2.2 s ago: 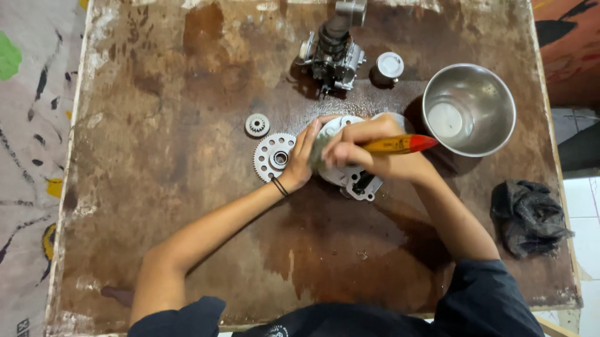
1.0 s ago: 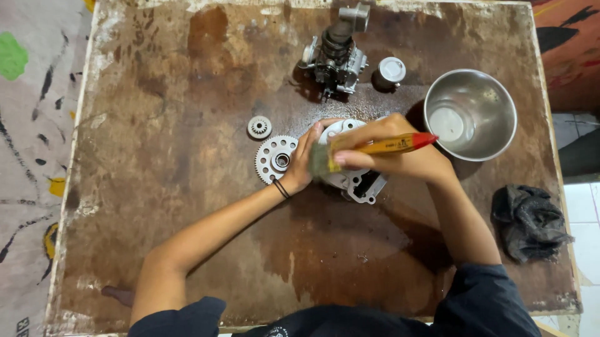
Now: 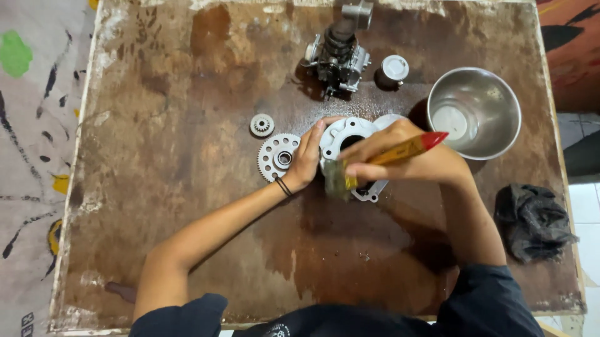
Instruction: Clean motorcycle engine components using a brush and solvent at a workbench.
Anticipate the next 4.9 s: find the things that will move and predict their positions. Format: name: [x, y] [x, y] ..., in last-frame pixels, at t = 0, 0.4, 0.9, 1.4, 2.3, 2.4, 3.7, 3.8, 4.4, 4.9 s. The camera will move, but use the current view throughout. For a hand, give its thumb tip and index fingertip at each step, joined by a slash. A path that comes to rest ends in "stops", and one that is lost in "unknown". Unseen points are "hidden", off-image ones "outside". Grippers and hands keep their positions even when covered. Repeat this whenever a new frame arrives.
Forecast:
paintbrush with yellow handle and red tip: [382, 159] [395, 139] [401, 153] [407, 172] [417, 169] [417, 168] [417, 165] [410, 169] [404, 162] [393, 151]
right hand: [348, 165]/[344, 153] [361, 145]/[364, 143] [367, 161]/[366, 149] [372, 178]/[372, 175] [385, 183]/[382, 177] [388, 177]/[384, 169] [380, 175]/[381, 170] [377, 188]/[371, 179] [373, 173]/[371, 156] [361, 162]/[370, 156]

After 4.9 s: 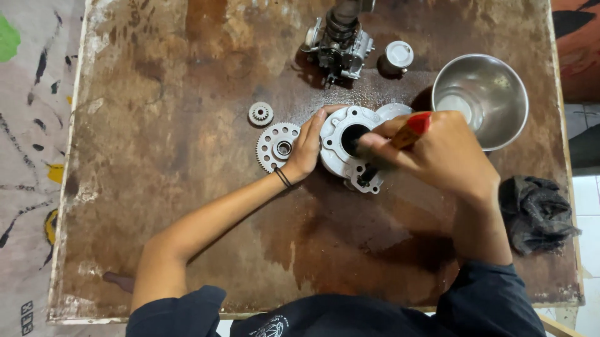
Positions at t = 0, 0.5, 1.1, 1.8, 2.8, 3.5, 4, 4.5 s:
paintbrush with yellow handle and red tip: [397, 140] [414, 149] [396, 167] [394, 154] [396, 151] [421, 145] [424, 139] [386, 174]
right hand: [365, 152]/[373, 146] [382, 175]/[377, 147] [372, 172]/[389, 173] [374, 164]/[413, 166] [374, 163]/[410, 165] [398, 159]/[410, 155] [395, 156]/[411, 153] [369, 178]/[389, 171]

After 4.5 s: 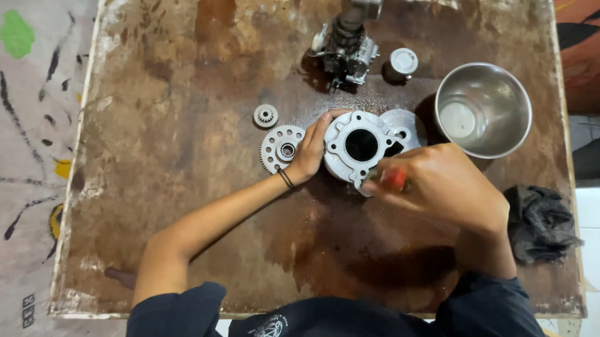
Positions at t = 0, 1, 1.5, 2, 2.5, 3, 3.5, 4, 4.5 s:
paintbrush with yellow handle and red tip: [386, 178] [398, 160] [410, 130] [415, 144] [408, 156] [410, 144] [409, 179] [410, 155] [408, 168]
left hand: [325, 115]/[351, 117] [325, 116]/[350, 117] [326, 116]/[350, 117] [338, 128]/[352, 117] stops
right hand: [369, 182]/[389, 176] [377, 170]/[409, 171] [396, 154]/[434, 158] [400, 158]/[401, 147] [390, 169]/[378, 152] [389, 166]/[380, 154] [392, 187]/[374, 176] [391, 170]/[380, 153] [389, 187]/[372, 170]

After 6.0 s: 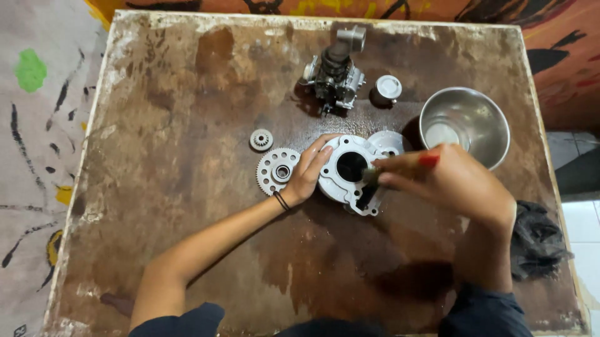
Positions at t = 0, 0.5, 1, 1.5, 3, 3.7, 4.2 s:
paintbrush with yellow handle and red tip: [400, 168] [396, 193] [399, 175] [395, 190] [365, 162] [342, 188] [352, 192]
left hand: [330, 149]/[345, 139] [330, 149]/[344, 140] [326, 145]/[344, 140] [326, 147]/[344, 139] [324, 149]/[344, 140] [314, 140]/[346, 137] [316, 140]/[345, 138]
right hand: [383, 185]/[374, 169] [379, 203]/[365, 192] [390, 192]/[370, 177] [382, 202]/[368, 192] [348, 169]/[346, 158] [327, 195]/[323, 178] [334, 200]/[323, 181]

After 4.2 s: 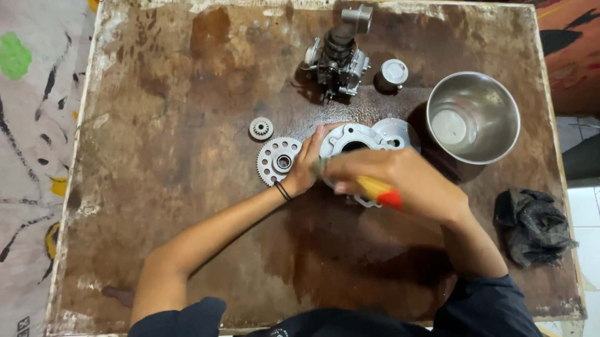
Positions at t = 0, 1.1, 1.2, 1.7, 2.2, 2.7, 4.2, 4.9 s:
paintbrush with yellow handle and red tip: [358, 183] [360, 123] [344, 154] [358, 125] [350, 146] [371, 116] [382, 125] [379, 130]
right hand: [339, 193]/[327, 172] [339, 142]/[340, 128] [334, 158]/[334, 141] [339, 143]/[342, 132] [336, 151]/[341, 138] [347, 127]/[353, 118] [361, 138]/[366, 133] [362, 143]/[360, 134]

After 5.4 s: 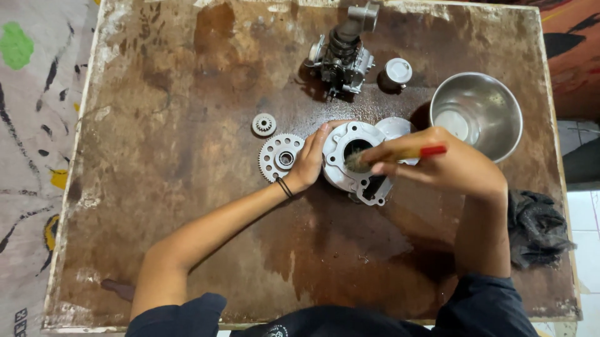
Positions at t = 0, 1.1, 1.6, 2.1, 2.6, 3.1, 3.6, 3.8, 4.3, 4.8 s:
paintbrush with yellow handle and red tip: [396, 155] [401, 121] [400, 123] [380, 122] [366, 134] [363, 139] [352, 145] [353, 157] [356, 143] [363, 127]
right hand: [375, 170]/[362, 157] [383, 131]/[378, 120] [380, 133]/[374, 123] [359, 133]/[357, 119] [345, 140]/[347, 127] [345, 145]/[347, 132] [339, 159]/[339, 145] [342, 170]/[337, 156] [341, 152]/[343, 138] [343, 146]/[344, 133]

